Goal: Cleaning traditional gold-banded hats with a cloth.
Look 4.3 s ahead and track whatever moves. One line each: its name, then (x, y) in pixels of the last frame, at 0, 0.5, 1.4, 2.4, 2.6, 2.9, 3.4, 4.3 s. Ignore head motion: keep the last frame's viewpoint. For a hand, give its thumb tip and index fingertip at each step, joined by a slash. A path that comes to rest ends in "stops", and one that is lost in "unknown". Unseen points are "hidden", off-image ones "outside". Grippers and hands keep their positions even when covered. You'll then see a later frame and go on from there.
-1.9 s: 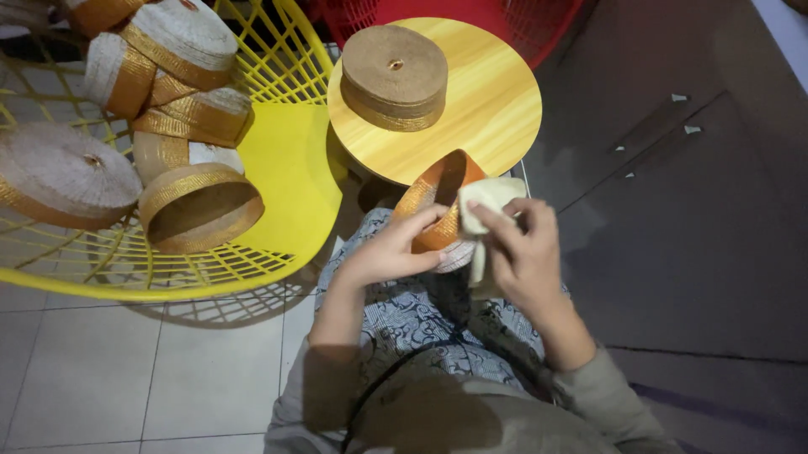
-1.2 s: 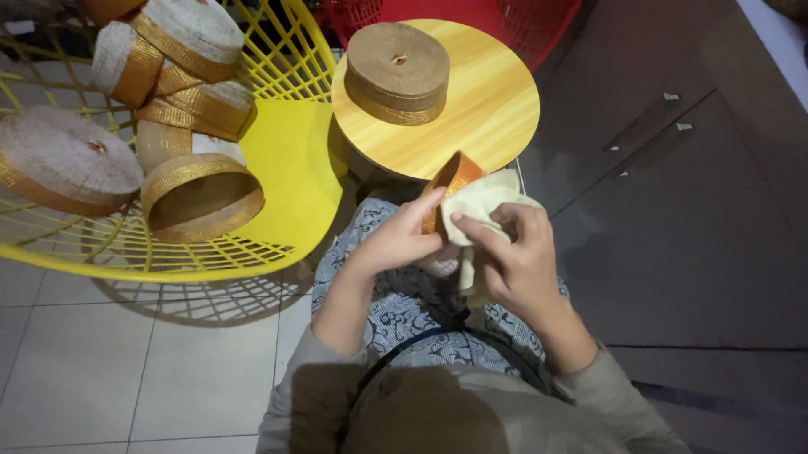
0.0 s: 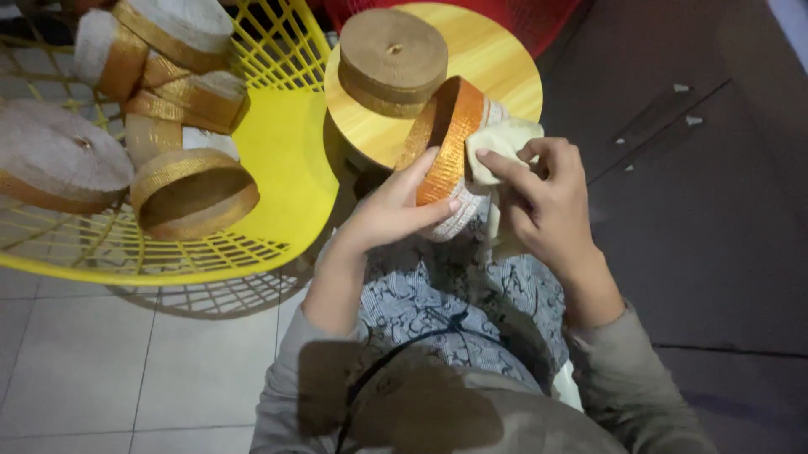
white hat with gold band: (452, 156) (454, 137) (434, 180) (428, 182) (434, 166) (432, 175) (436, 171) (438, 169)
pale yellow cloth: (501, 154) (499, 123) (496, 132) (474, 154) (458, 153) (477, 153) (473, 142) (472, 133)
left hand: (456, 205)/(462, 156) (446, 193)/(450, 137) (433, 193)/(433, 154) (395, 170)/(388, 143) (424, 188)/(394, 135) (419, 186)/(391, 139) (431, 192)/(402, 135) (436, 197)/(409, 139)
right hand: (512, 193)/(486, 155) (507, 164)/(484, 125) (499, 164)/(482, 128) (471, 175)/(458, 145) (459, 190)/(440, 156) (475, 175)/(456, 143) (470, 168)/(452, 134) (470, 169)/(452, 133)

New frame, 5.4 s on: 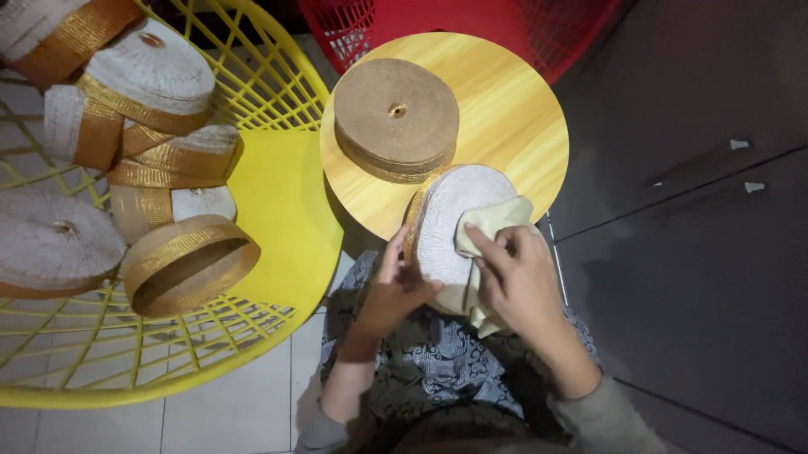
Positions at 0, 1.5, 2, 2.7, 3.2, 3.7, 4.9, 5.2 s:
white hat with gold band: (458, 235) (479, 210) (486, 207) (492, 214) (475, 208) (465, 210) (436, 217) (432, 225)
pale yellow cloth: (490, 237) (510, 226) (500, 230) (503, 225) (513, 239) (493, 255) (490, 240) (511, 237)
left hand: (438, 284)/(409, 224) (440, 259)/(415, 218) (445, 265)/(417, 217) (461, 274)/(432, 225) (430, 256)/(407, 218) (408, 244)/(398, 219) (462, 269)/(461, 245) (437, 259)/(441, 236)
right hand: (478, 264)/(467, 230) (508, 257)/(491, 223) (479, 266)/(458, 234) (494, 259)/(474, 219) (505, 278)/(483, 251) (466, 319)/(452, 264) (486, 277)/(475, 242) (512, 265)/(500, 230)

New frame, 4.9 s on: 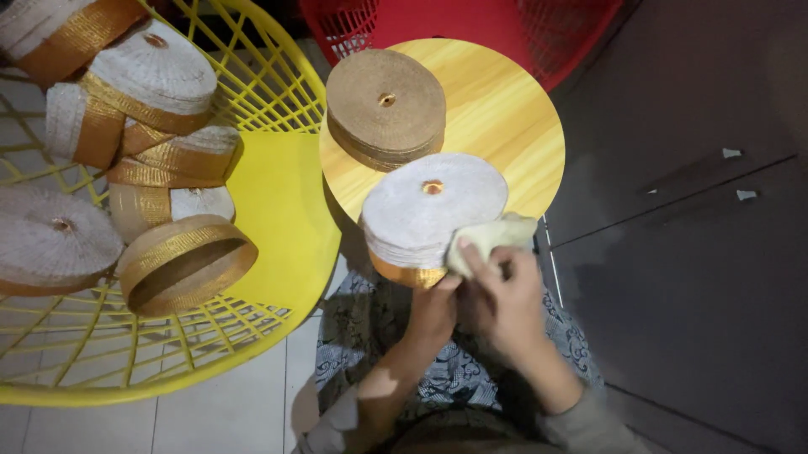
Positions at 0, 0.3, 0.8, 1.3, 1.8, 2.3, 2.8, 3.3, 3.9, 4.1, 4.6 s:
white hat with gold band: (433, 218) (429, 225) (405, 228) (425, 234) (430, 163) (400, 85) (393, 77) (407, 71) (428, 74) (436, 76) (444, 88)
pale yellow cloth: (487, 242) (508, 241) (494, 234) (495, 226) stops
brown hat with gold band: (386, 108) (386, 108) (386, 108) (386, 108) (386, 108) (386, 108) (386, 108) (386, 108) (386, 108) (386, 108) (409, 103)
left hand: (458, 269)/(458, 246) (434, 259)/(438, 237) (419, 259)/(426, 238) (427, 292)/(432, 284) (386, 222)/(352, 176) (365, 148)/(332, 128) (362, 150)/(330, 124) (375, 133)/(341, 113) (363, 37)/(367, 49) (374, 40)/(372, 68) (390, 51)/(385, 76)
right hand: (482, 277)/(471, 242) (508, 264)/(496, 230) (496, 271)/(479, 241) (516, 209)/(499, 187) (520, 158)/(498, 137) (479, 69)/(461, 59) (477, 64)/(459, 57) (488, 55)/(471, 49) (500, 44)/(481, 48) (511, 42)/(491, 46) (508, 41)/(486, 54)

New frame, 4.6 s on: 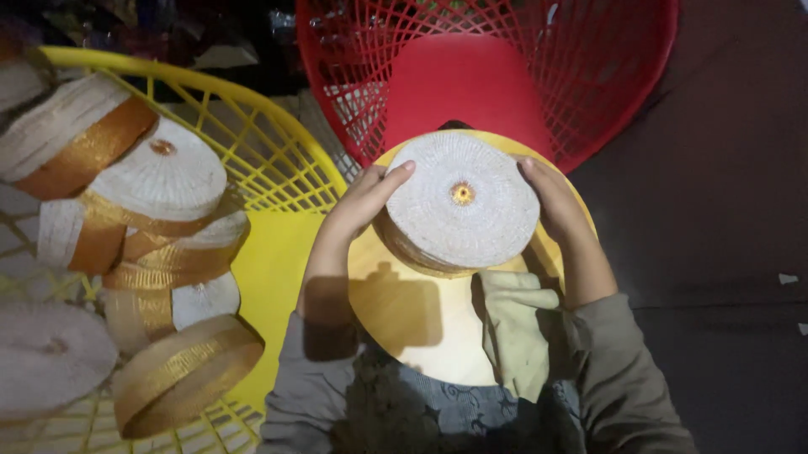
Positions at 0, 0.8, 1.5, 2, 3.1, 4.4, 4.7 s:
white hat with gold band: (461, 202) (459, 210) (458, 211) (461, 227) (451, 215) stops
tan hat with gold band: (187, 376) (187, 376) (187, 376) (187, 376) (187, 376) (376, 353) (382, 331)
left hand: (408, 166)/(399, 176) (399, 176)/(398, 177) (399, 181)/(397, 166) (435, 245)/(411, 202) (244, 390)/(231, 348) (421, 420)/(417, 384) (437, 382)/(436, 359)
right hand: (526, 160)/(501, 163) (528, 177)/(513, 165) (530, 195)/(510, 177) (479, 267)/(489, 215) (257, 405)/(232, 357) (429, 413)/(439, 390) (451, 408)/(443, 385)

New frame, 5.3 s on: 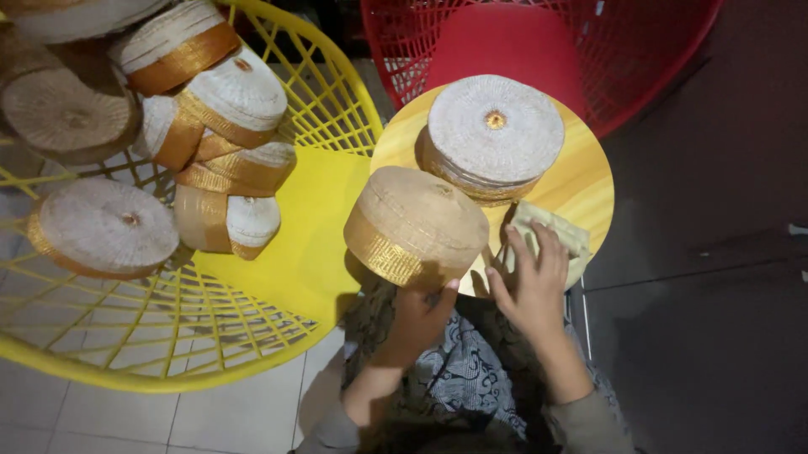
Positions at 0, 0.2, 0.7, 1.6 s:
pale yellow cloth: (550, 242) (540, 236) (542, 235) (511, 249)
tan hat with gold band: (415, 228) (411, 231) (418, 230) (449, 229)
left hand: (454, 285)/(457, 272) (454, 286)/(458, 271) (442, 283)/(448, 274) (482, 312)/(485, 291)

